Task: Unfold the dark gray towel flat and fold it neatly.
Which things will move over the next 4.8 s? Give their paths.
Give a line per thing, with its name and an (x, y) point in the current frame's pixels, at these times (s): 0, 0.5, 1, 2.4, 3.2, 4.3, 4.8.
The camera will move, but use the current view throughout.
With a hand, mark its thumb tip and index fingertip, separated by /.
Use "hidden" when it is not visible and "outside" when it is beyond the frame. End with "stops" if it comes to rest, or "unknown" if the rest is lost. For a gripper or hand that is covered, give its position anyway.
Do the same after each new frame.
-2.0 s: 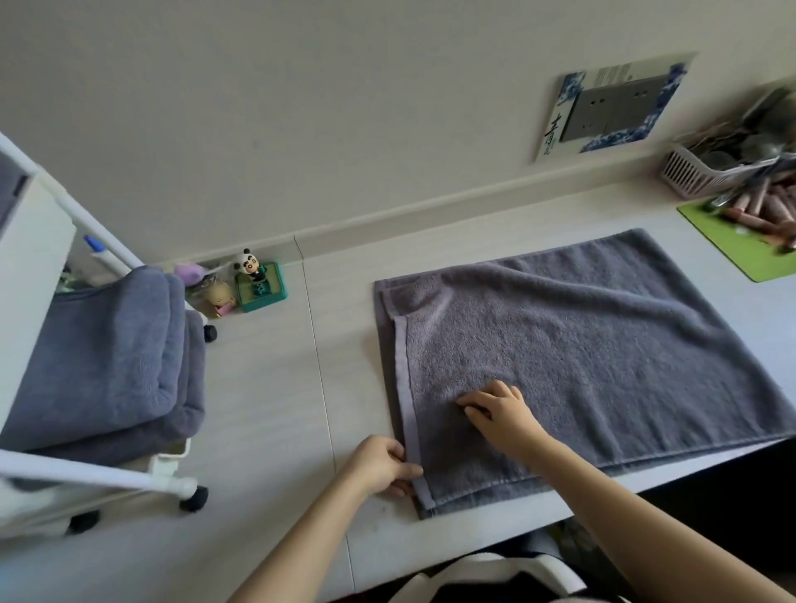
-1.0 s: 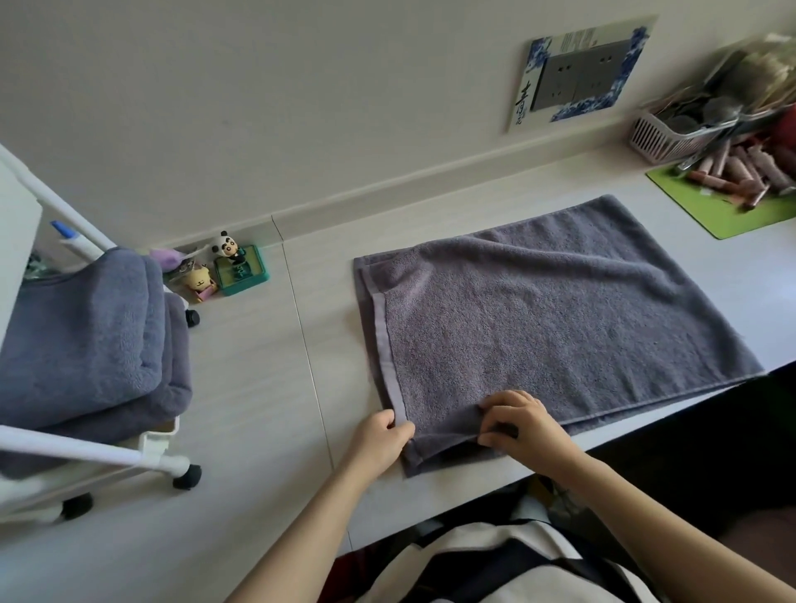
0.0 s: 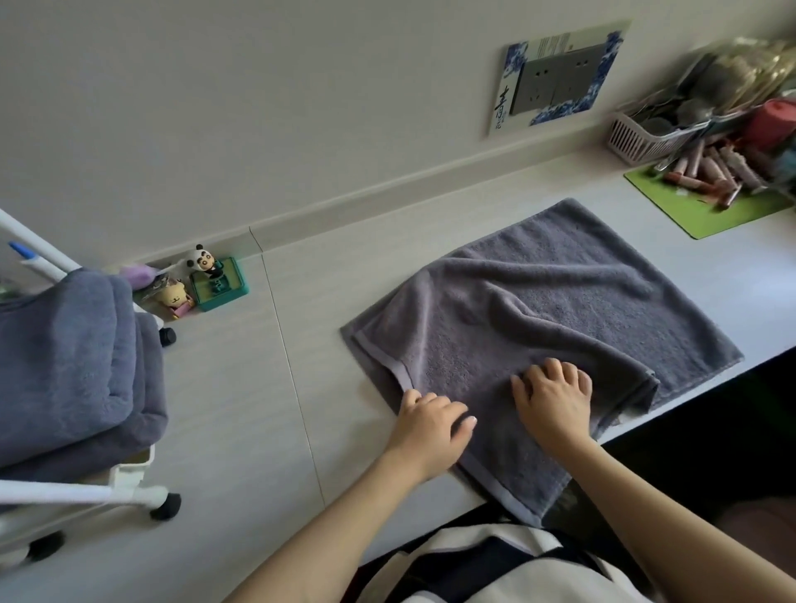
dark gray towel: (537, 338) (545, 354) (540, 353) (479, 344) (481, 346) (476, 321) (478, 312)
left hand: (470, 418)/(461, 420) (373, 331)/(355, 330) (409, 335)/(405, 319) (439, 380)/(422, 350) (439, 367)/(430, 356) (379, 231)/(370, 235) (393, 231)/(375, 239)
right hand: (519, 376)/(531, 386) (487, 408)/(505, 407) (493, 392)/(513, 366) (479, 397)/(488, 374) (518, 364)/(525, 342) (495, 225)/(514, 208) (486, 226)/(494, 209)

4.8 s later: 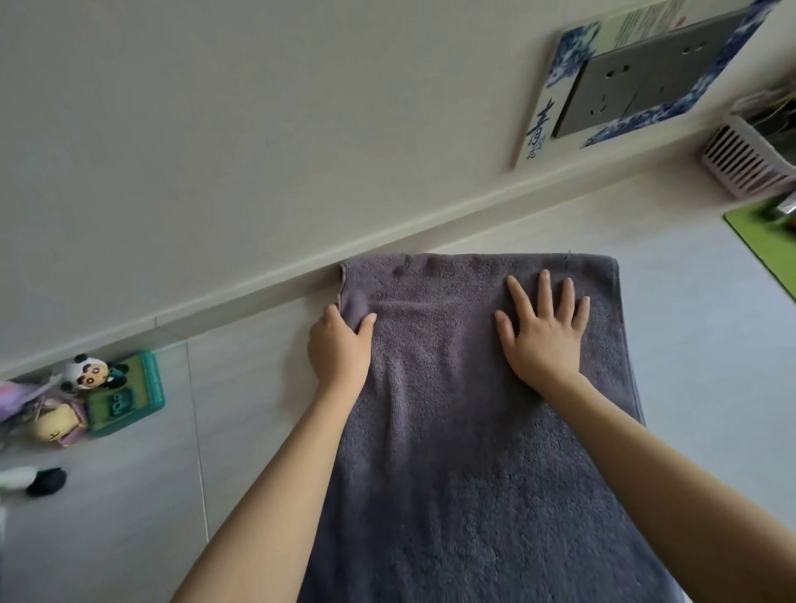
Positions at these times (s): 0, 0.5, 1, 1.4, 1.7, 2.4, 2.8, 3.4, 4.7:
dark gray towel: (479, 454) (481, 455) (477, 455) (476, 488) (477, 512) (469, 583) (480, 537) (481, 439) (482, 452)
left hand: (364, 313)/(339, 321) (353, 297)/(337, 304) (353, 311)/(331, 307) (405, 485)/(386, 432) (367, 537)/(339, 497) outside/(303, 598) (297, 539)/(321, 535) (338, 440)/(315, 456) (396, 487)/(386, 439)
right hand: (500, 311)/(515, 277) (403, 399)/(398, 355) (502, 324)/(508, 290) (522, 503)/(523, 457) (579, 536)/(607, 486) outside (666, 582)/(648, 589) (612, 470)/(626, 467) (591, 516)/(612, 468)

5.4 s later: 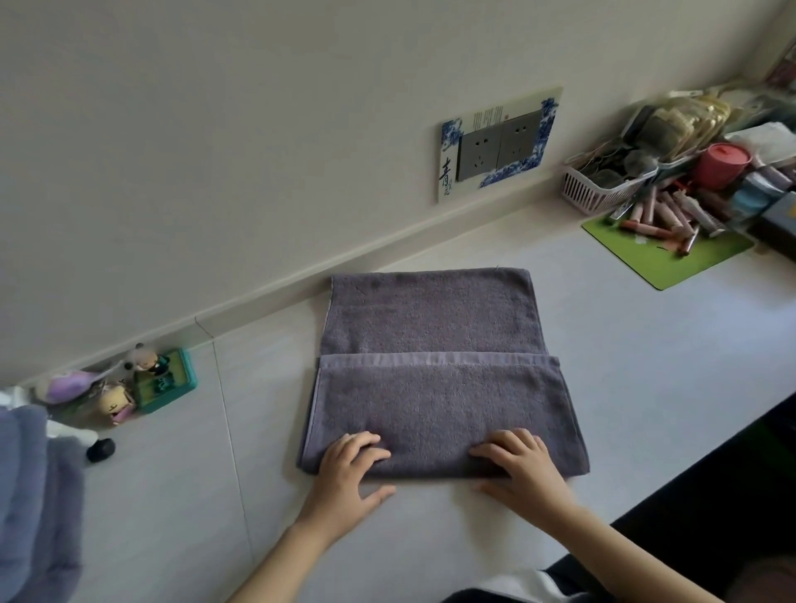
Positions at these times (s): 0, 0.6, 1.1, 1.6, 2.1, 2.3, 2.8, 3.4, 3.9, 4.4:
dark gray towel: (438, 373) (434, 384) (417, 493) (400, 451) (400, 439) (402, 445) (400, 443) (402, 443) (471, 421) (490, 407)
left hand: (394, 487)/(388, 457) (395, 471)/(390, 461) (371, 509)/(355, 515) (344, 399)/(323, 415) (376, 430)/(361, 404) (375, 446)/(359, 406) (302, 465)/(272, 439) (336, 414)/(321, 417) (466, 359)/(436, 358) (511, 364)/(513, 364)
right hand: (474, 486)/(471, 456) (469, 462)/(472, 451) (465, 465)/(475, 462) (430, 378)/(441, 366) (391, 417)/(387, 393) (409, 416)/(416, 383) (398, 412)/(399, 376) (396, 418)/(388, 403) (537, 377)/(507, 383) (533, 381)/(526, 397)

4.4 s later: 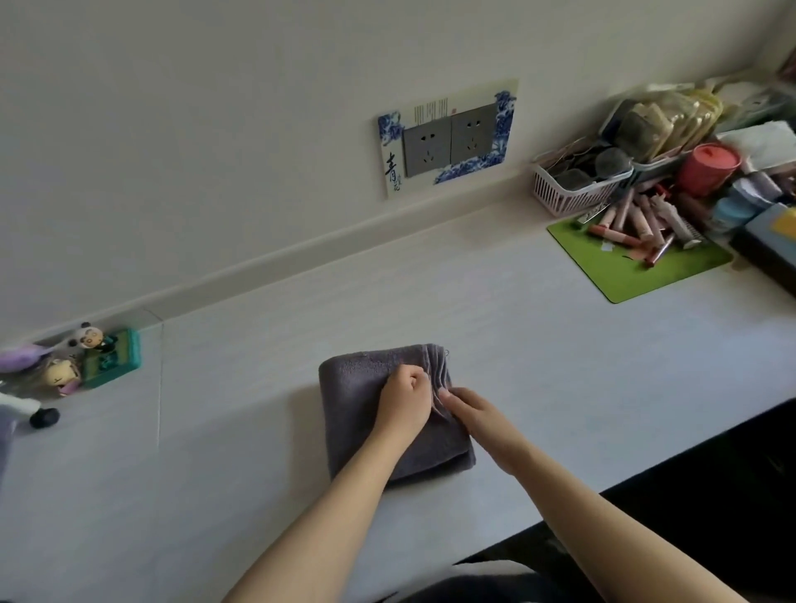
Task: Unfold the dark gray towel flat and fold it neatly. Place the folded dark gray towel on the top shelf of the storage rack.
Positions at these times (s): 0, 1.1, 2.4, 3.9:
left hand: (420, 372)/(425, 372) (359, 416)/(330, 392) unknown
right hand: (434, 391)/(433, 406) (412, 407)/(439, 359) unknown

